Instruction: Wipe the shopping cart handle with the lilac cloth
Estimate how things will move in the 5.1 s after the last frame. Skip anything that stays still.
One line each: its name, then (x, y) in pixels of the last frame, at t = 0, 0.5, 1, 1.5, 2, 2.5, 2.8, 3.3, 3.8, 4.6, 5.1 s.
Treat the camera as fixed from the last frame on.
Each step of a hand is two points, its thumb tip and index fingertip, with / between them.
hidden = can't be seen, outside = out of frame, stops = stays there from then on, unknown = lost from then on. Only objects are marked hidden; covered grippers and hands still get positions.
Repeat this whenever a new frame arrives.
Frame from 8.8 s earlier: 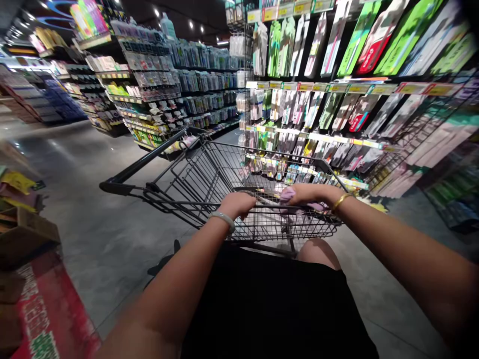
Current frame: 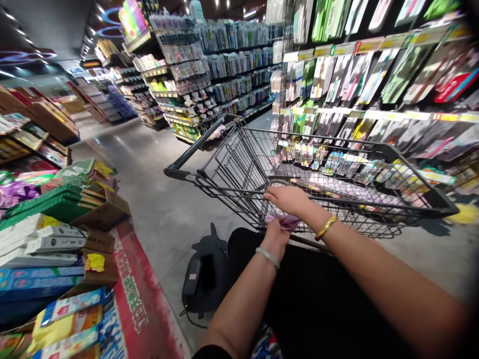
black wire shopping cart: (290, 177) (293, 177) (296, 178) (297, 180) (303, 180) (313, 185) (308, 182) (299, 182) (289, 177) (293, 181) (289, 177)
lilac cloth: (284, 222) (265, 209) (238, 191) (248, 194) (269, 195) (274, 194) (255, 185) (237, 187) (247, 179) (250, 179) (249, 163)
right hand: (264, 194)/(270, 198) (265, 195)/(271, 198) (263, 192)/(270, 198) (267, 191)/(271, 198) (282, 190)/(283, 201) (273, 199)/(268, 166) (258, 188)/(248, 178) (241, 186)/(236, 185) (244, 177)/(243, 168) (244, 170)/(243, 164) (245, 155)/(247, 151)

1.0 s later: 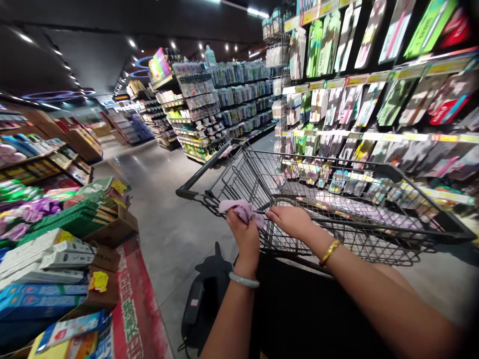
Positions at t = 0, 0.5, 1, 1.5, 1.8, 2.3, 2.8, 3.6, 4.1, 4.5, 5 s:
black wire shopping cart: (298, 199) (299, 201) (305, 201) (314, 206) (309, 203) (301, 203) (291, 198) (295, 202) (291, 198) (289, 197) (287, 195)
lilac cloth: (242, 211) (252, 214) (273, 215) (277, 215) (259, 206) (242, 207) (252, 199) (255, 199) (254, 183) (256, 185) (259, 188)
left hand: (254, 219)/(241, 208) (253, 211)/(252, 205) (278, 209)/(273, 215) (273, 191)/(263, 182) (254, 196)/(248, 179) (229, 189)/(225, 190) (227, 196)/(226, 183) (229, 196)/(225, 184) (230, 195)/(225, 183) stops
right hand: (267, 213)/(274, 218) (270, 211)/(275, 218) (285, 211)/(287, 221) (276, 220)/(270, 188) (262, 209)/(252, 198) (246, 206)/(241, 205) (249, 196)/(248, 188) (249, 190)/(249, 184) (250, 176)/(252, 172) unknown

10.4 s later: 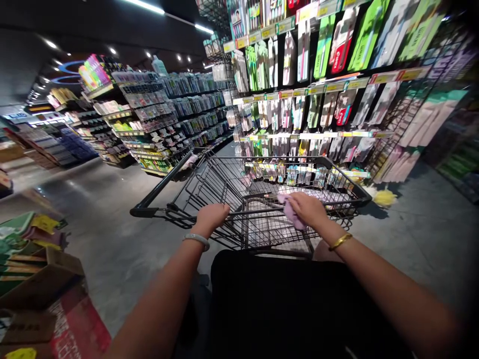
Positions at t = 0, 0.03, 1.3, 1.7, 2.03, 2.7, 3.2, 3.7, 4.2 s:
black wire shopping cart: (254, 201) (255, 201) (261, 200) (267, 203) (270, 203) (263, 204) (279, 200) (275, 201) (270, 201)
lilac cloth: (290, 209) (300, 211) (281, 211) (265, 216) (283, 215) (245, 220) (226, 236) (220, 248) (250, 231)
left hand: (224, 215)/(222, 219) (224, 215)/(221, 219) (232, 214)/(231, 218) (250, 208)/(247, 219) (202, 202)/(198, 208) (194, 205)/(193, 212) (196, 213)/(191, 224) (193, 222)/(188, 238) (193, 224)/(186, 243)
right hand: (291, 199)/(290, 200) (299, 197)/(298, 198) (281, 203)/(284, 206) (265, 211)/(271, 212) (280, 207)/(286, 210) (241, 220)/(243, 214) (224, 241)/(229, 227) (222, 244)/(223, 235) (252, 232)/(249, 227)

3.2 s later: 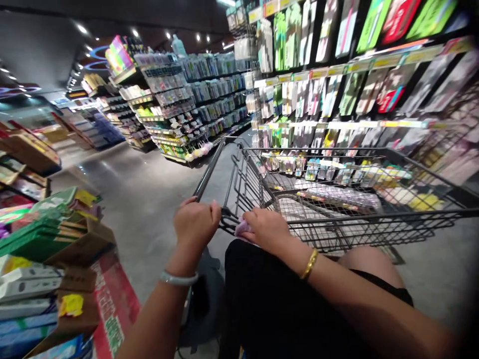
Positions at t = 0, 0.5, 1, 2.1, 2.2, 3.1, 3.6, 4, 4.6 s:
black wire shopping cart: (307, 197) (302, 198) (295, 198) (254, 195) (251, 195) (243, 190) (239, 196) (245, 197) (253, 197)
lilac cloth: (243, 230) (237, 242) (269, 228) (241, 233) (255, 220) (272, 224) (303, 219) (348, 225) (331, 218)
left hand: (214, 204)/(209, 214) (212, 213)/(205, 228) (211, 216)/(203, 234) (212, 239)/(207, 237) (213, 240)/(208, 237) (223, 250)/(226, 232) (256, 243)/(254, 256) (278, 254)/(281, 233) (288, 241)/(273, 243)
right hand: (241, 235)/(247, 221) (239, 238)/(241, 229) (272, 229)/(268, 223) (241, 228)/(239, 225) (254, 216)/(250, 213) (272, 207)/(267, 216) (311, 213)/(298, 207) (378, 234)/(351, 220) (317, 231)/(312, 221)

